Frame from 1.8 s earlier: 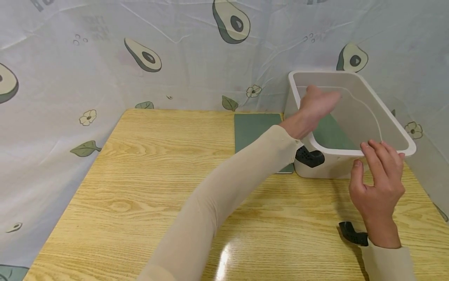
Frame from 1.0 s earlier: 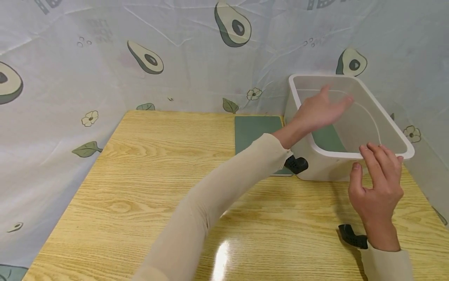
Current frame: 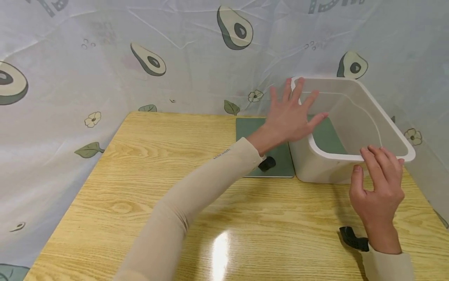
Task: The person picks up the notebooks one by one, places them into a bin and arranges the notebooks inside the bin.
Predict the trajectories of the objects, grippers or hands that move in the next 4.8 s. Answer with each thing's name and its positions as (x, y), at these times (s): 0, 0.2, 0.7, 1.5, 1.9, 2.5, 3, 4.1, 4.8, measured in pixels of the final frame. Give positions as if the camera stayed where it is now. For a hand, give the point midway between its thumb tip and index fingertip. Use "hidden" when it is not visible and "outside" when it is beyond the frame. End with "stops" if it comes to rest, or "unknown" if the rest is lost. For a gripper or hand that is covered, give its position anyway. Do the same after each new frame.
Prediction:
left hand: (316, 102) (313, 100) (287, 105) (241, 108) (242, 116) (253, 146) (253, 151) (249, 140) (229, 130)

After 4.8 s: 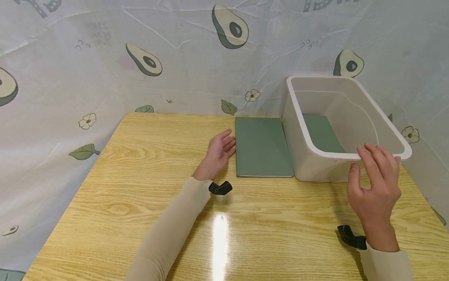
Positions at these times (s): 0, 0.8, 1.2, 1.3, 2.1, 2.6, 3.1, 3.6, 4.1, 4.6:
green notebook: (262, 146) (263, 145) (263, 146) (263, 145) (256, 143) (252, 132) (250, 117) (254, 105) (258, 94) (261, 91)
left hand: (226, 130) (236, 138) (237, 141) (236, 141) (228, 135) (222, 126) (217, 112) (219, 99) (221, 88) (225, 85)

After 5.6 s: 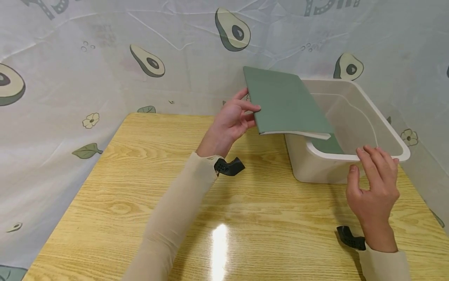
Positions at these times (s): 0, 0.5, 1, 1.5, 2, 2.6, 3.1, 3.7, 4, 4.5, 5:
green notebook: (285, 102) (310, 106) (324, 112) (327, 112) (329, 115) (333, 120) (332, 126) (330, 135) stops
left hand: (251, 97) (277, 100) (298, 105) (305, 104) (309, 105) (317, 107) unknown

